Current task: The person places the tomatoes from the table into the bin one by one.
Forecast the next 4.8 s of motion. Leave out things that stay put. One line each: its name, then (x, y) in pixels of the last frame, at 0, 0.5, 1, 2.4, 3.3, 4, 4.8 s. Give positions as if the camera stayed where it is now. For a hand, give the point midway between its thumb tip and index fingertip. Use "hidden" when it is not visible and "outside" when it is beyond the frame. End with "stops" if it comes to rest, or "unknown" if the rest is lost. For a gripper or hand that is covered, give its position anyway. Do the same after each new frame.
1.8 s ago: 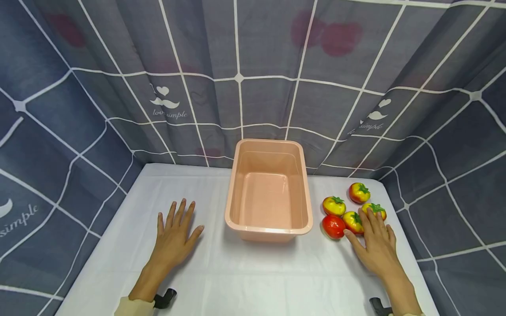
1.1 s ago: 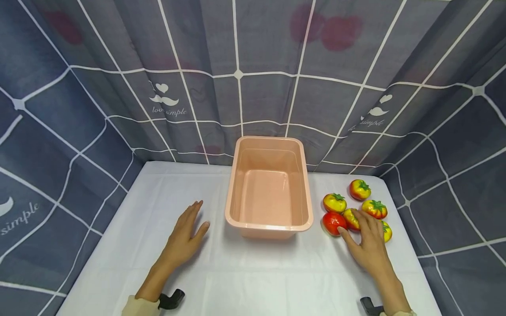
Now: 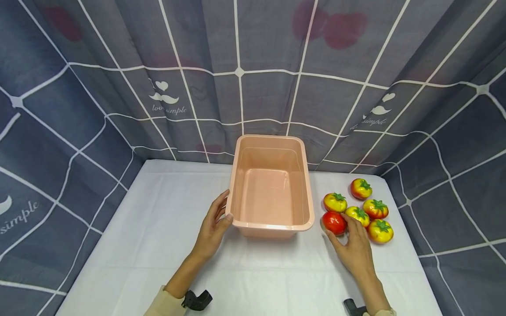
red and yellow tomato: (334, 223) (334, 223) (334, 222) (305, 206) (270, 178) stops
right hand: (336, 226) (336, 226) (337, 225) (307, 209) (312, 209) (335, 201) (334, 207)

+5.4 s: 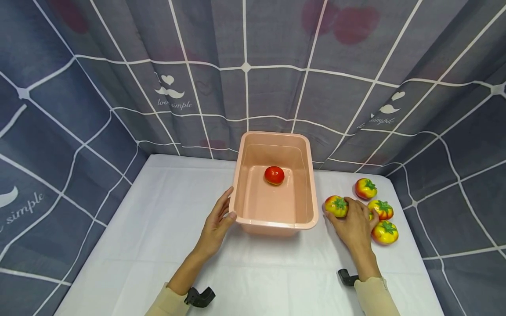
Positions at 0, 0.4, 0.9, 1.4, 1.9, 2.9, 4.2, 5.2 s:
red and yellow tomato: (336, 207) (338, 204) (348, 197) (352, 192) (335, 196) (270, 216) stops
right hand: (337, 207) (339, 204) (347, 196) (351, 193) (335, 196) (302, 206) (373, 217) (388, 232)

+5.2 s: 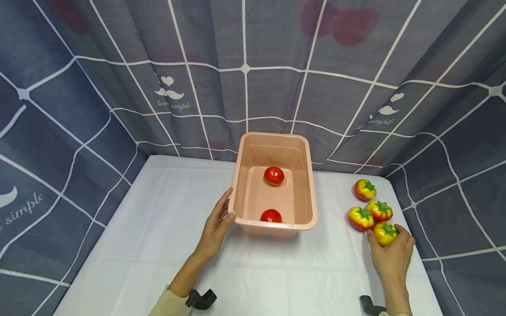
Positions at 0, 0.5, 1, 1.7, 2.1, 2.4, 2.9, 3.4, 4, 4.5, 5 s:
red and yellow tomato: (384, 233) (389, 231) (389, 217) (352, 207) (325, 203) (305, 202) (288, 217) stops
right hand: (387, 233) (393, 228) (390, 215) (352, 205) (323, 201) (302, 202) (293, 206) (310, 207) (349, 207) (361, 214) (361, 219)

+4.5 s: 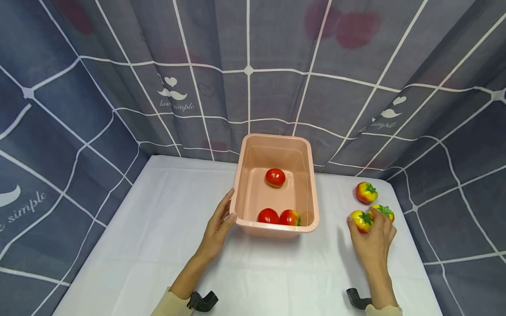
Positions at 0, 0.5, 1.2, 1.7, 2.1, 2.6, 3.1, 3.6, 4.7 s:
red and yellow tomato: (361, 221) (361, 221) (358, 223) (360, 221) (366, 213) (366, 210) (338, 205) (307, 203) (265, 191)
right hand: (362, 216) (363, 221) (359, 223) (360, 220) (365, 213) (366, 208) (338, 203) (307, 201) (315, 203)

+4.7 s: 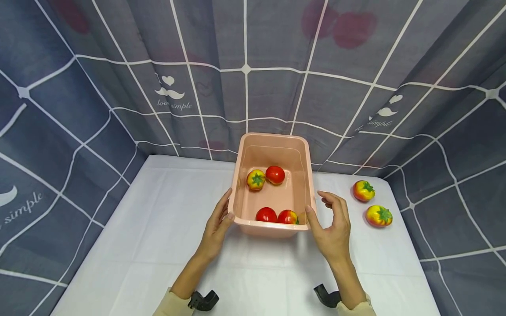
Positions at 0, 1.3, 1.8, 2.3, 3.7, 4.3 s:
red and yellow tomato: (379, 216) (378, 215) (379, 216) (379, 215) (351, 201) (309, 199)
right hand: (313, 202) (384, 212) (384, 214) (385, 212) (353, 200) (308, 198)

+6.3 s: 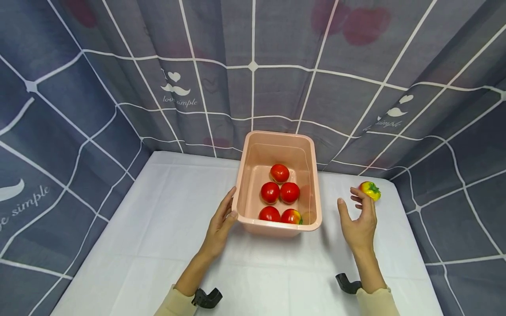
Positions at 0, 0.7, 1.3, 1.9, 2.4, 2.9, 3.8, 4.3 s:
red and yellow tomato: (370, 190) (369, 193) (370, 192) (372, 193) (368, 200) (365, 207) (345, 202) (311, 196)
right hand: (348, 196) (375, 192) (376, 192) (375, 192) (371, 199) (366, 209) (342, 204) (307, 198)

